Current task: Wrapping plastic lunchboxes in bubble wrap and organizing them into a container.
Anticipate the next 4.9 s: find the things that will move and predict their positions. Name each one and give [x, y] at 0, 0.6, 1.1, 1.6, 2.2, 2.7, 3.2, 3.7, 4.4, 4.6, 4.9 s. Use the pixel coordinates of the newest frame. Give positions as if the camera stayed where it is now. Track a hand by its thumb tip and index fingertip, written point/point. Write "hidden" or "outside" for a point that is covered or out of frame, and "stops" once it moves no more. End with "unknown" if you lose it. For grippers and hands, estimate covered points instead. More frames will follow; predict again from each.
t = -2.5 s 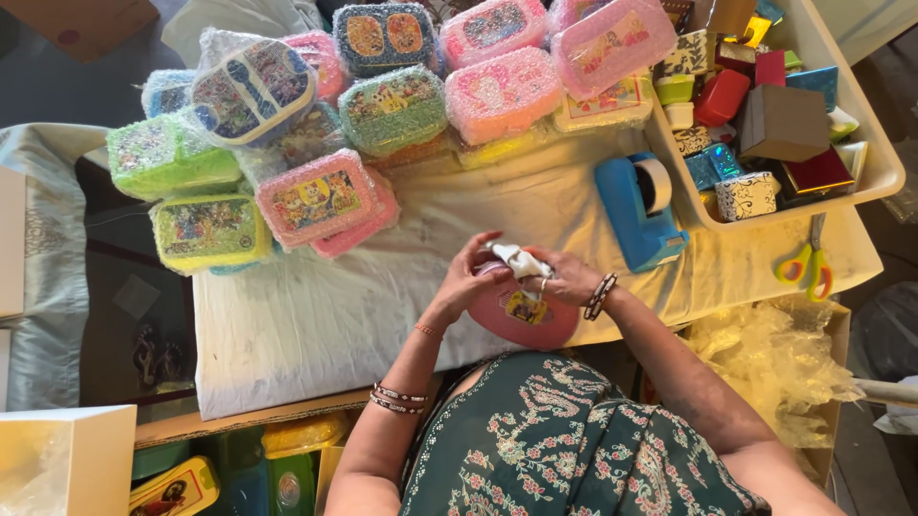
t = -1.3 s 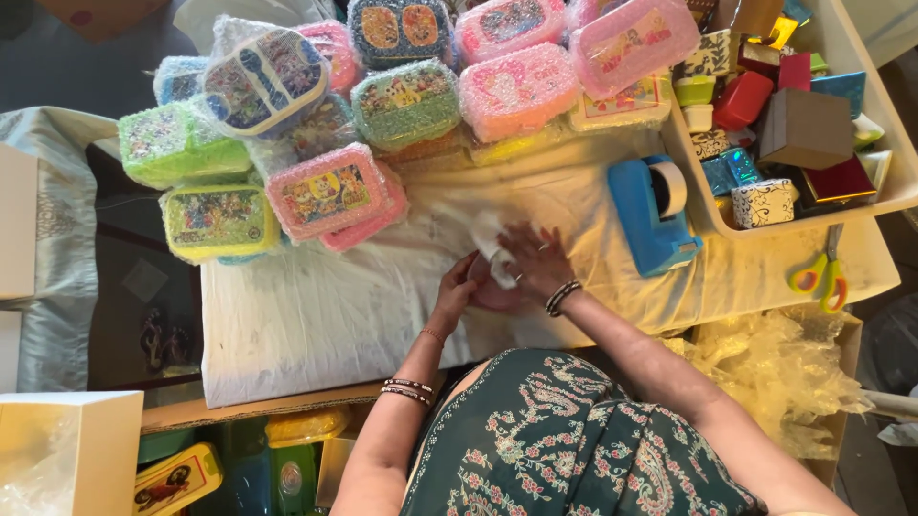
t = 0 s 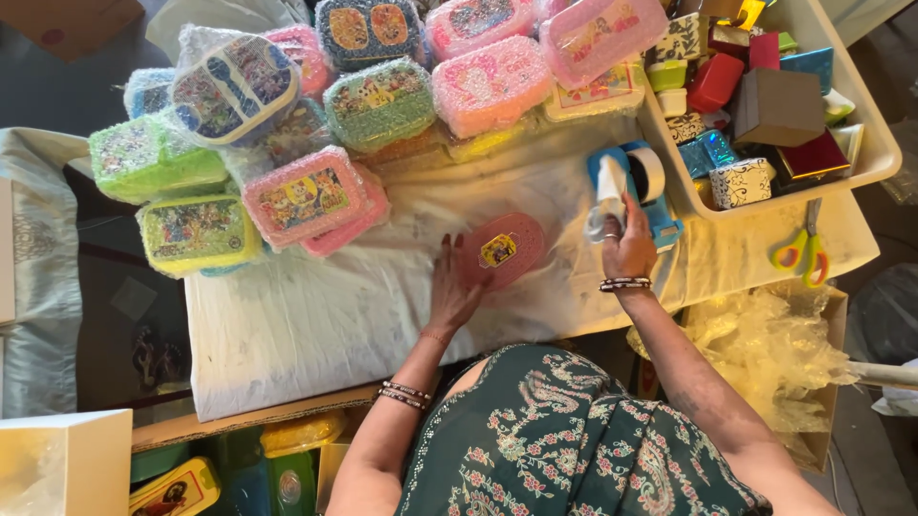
white wiping cloth: [608, 198] [574, 216] stops
clear bubble wrap sheet: hidden hidden [666, 337] [666, 337] [666, 337] [666, 337] [666, 337] [671, 342] [662, 350] [781, 397] [728, 396]
left hand: [496, 282]/[460, 236] [300, 313]/[263, 316] [367, 279]/[343, 267] [476, 283]/[464, 258] [484, 273]/[474, 251] [520, 270]/[513, 252] [563, 277]/[560, 257] [575, 284]/[578, 263] [567, 282]/[574, 264] [568, 285]/[575, 267] [572, 293]/[581, 275]
right hand: [609, 216]/[626, 194] [550, 307]/[550, 271] [560, 313]/[559, 280] [563, 310]/[561, 279] [637, 354]/[637, 339] [662, 371]/[670, 350] [688, 377]/[688, 376] [686, 361]/[691, 359] [676, 379]/[678, 379] [746, 402]/[733, 396] [688, 392]/[683, 395]

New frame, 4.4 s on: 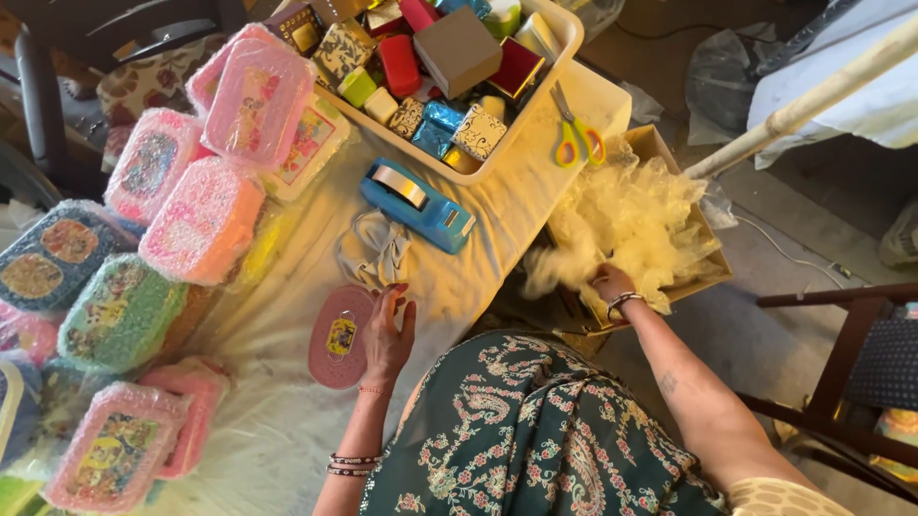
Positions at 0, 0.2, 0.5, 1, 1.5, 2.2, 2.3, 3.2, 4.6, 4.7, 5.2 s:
clear bubble wrap sheet: [562, 267] [664, 235] [630, 266] [553, 277] [655, 253] [543, 279] [546, 277] [492, 268] [382, 260] [393, 274] [435, 297]
left hand: [411, 304]/[403, 286] [415, 306]/[408, 287] [423, 309]/[419, 289] [428, 313]/[424, 292] [436, 303]/[432, 285] [522, 313]/[521, 300] [526, 310]/[522, 300] [447, 284]/[453, 276] [409, 296]/[385, 267] [400, 281]/[390, 257] [372, 281]/[376, 263]
right hand: [590, 279]/[594, 276] [648, 256]/[637, 259] [603, 284]/[603, 288] [568, 291]/[568, 293] [608, 260]/[613, 263] [551, 312]/[542, 292] [553, 308]/[546, 288] [605, 257]/[611, 243] [437, 222]/[436, 237] [437, 229]/[433, 240] [445, 225]/[440, 233]

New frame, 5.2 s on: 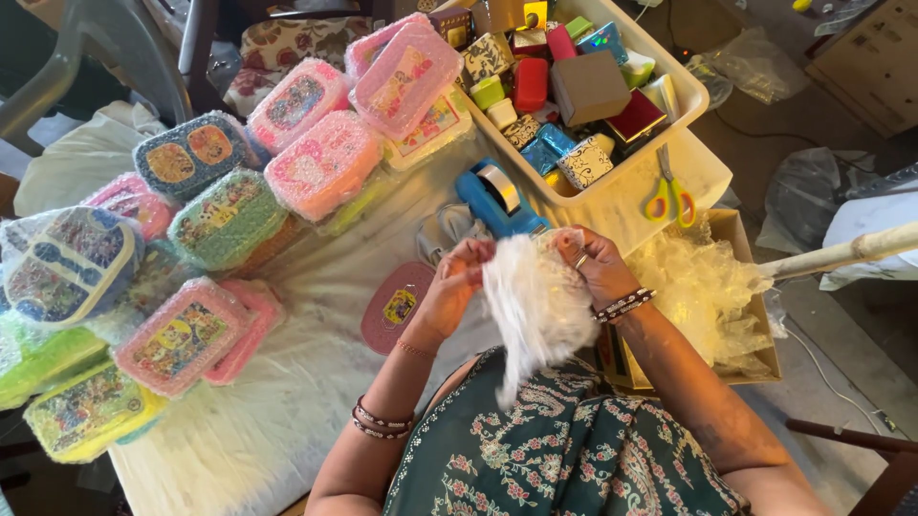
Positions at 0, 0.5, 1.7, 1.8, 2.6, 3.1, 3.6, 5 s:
clear bubble wrap sheet: [535, 304] [531, 271] [735, 368] [744, 383] [648, 414] [686, 388] [648, 368] [548, 305]
left hand: [482, 272]/[487, 257] [468, 250]/[467, 254] [474, 266]/[477, 264] [480, 266]/[483, 266] [491, 278]/[495, 277] [510, 275]/[513, 275] [583, 373]/[621, 305] [524, 259]/[526, 283]
right hand: [564, 242]/[555, 248] [590, 216]/[580, 223] [804, 376]/[808, 366] [816, 396]/[835, 384] [664, 423]/[679, 426] [706, 368]/[713, 368] [689, 355]/[652, 328] [599, 322]/[609, 266]

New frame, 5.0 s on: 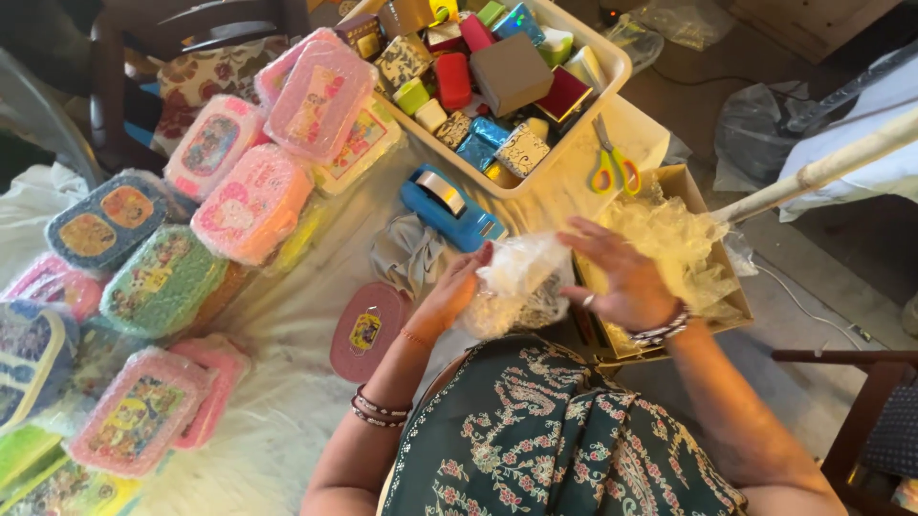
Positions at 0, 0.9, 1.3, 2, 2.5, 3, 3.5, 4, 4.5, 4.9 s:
clear bubble wrap sheet: [516, 284] [498, 273] [489, 272] [504, 257] [494, 277] [462, 295] [473, 282] [449, 249] [463, 313] [466, 309]
left hand: [484, 244]/[492, 267] [440, 253]/[448, 256] [447, 249]/[456, 254] [437, 262]/[443, 261] [471, 261]/[478, 267] [428, 252]/[443, 265] [469, 289]/[465, 283] [431, 283]/[431, 282] [462, 315]/[465, 297] [434, 280]/[434, 285]
right hand: [561, 292]/[560, 236] [525, 214]/[529, 224] [490, 252]/[500, 219] [568, 168]/[560, 174] [513, 182]/[508, 181] [470, 263]/[460, 249] [498, 212]/[492, 207] [548, 152]/[551, 131] [466, 287]/[444, 230] [479, 268]/[488, 264]

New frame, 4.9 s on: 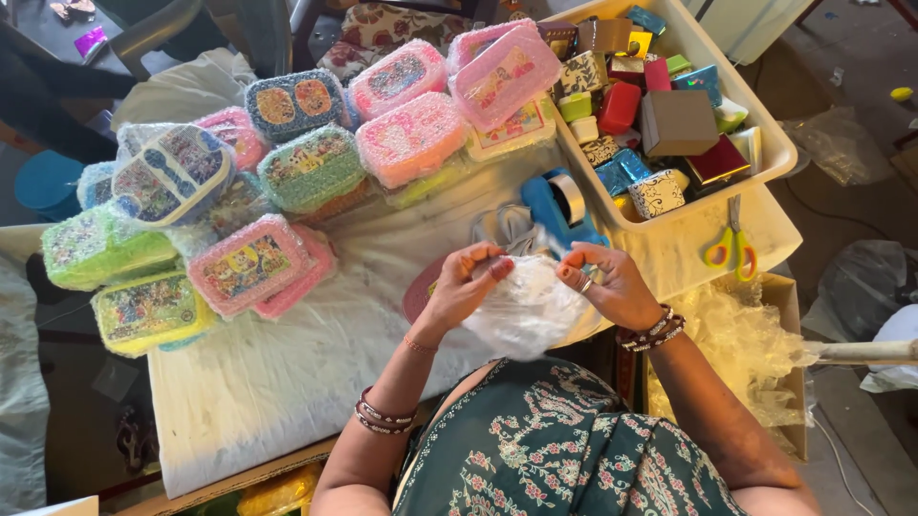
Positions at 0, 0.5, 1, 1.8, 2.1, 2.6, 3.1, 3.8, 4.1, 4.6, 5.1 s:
clear bubble wrap sheet: [528, 305] [533, 302] [528, 291] [531, 294] [524, 301] [525, 295] [534, 298] [515, 290] [546, 288] [507, 289] [538, 270]
left hand: [512, 267]/[508, 272] [531, 270]/[523, 261] [475, 236]/[481, 223] [508, 268]/[510, 240] [501, 271]/[501, 255] [478, 258]/[468, 254] [496, 245]/[491, 249] [494, 238]/[497, 228] [510, 275]/[509, 253] [508, 270]/[508, 258] [518, 293]/[520, 280]
right hand: [558, 273]/[566, 275] [556, 272]/[560, 270] [568, 281]/[572, 276] [571, 262]/[556, 247] [557, 263]/[550, 271] [586, 256]/[581, 258] [594, 250]/[590, 249] [541, 296]/[571, 211] [594, 260]/[577, 234] [552, 305]/[560, 231] [557, 268]/[575, 266]

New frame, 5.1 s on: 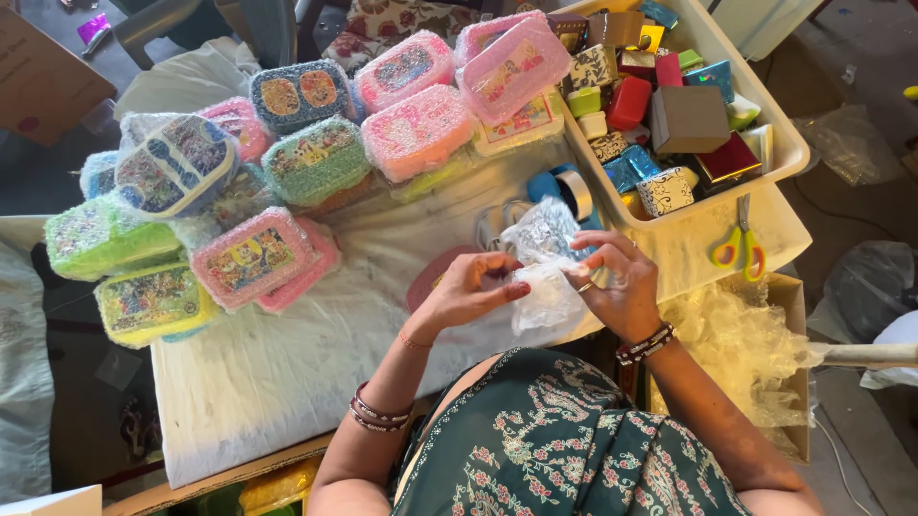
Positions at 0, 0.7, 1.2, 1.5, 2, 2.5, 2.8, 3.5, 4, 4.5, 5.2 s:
clear bubble wrap sheet: [545, 269] [532, 305] [523, 297] [523, 283] [517, 289] [470, 307] [494, 291] [430, 292] [481, 274] [428, 270] [338, 317]
left hand: [524, 292]/[526, 279] [523, 296]/[534, 280] [521, 276]/[511, 238] [503, 258]/[489, 231] [505, 257]/[502, 226] [462, 232]/[469, 228] [434, 243]/[441, 244] [252, 243]/[279, 237] [463, 330]/[437, 263] [410, 264]/[448, 238] [296, 325]/[326, 274]
right hand: [565, 267]/[584, 266] [570, 271]/[572, 264] [572, 270]/[575, 269] [588, 265]/[588, 264] [597, 258]/[593, 222] [532, 305]/[529, 280] [585, 242]/[573, 255] [591, 222]/[571, 240] [559, 224]/[530, 217] [515, 268]/[505, 238] [455, 348]/[432, 329]

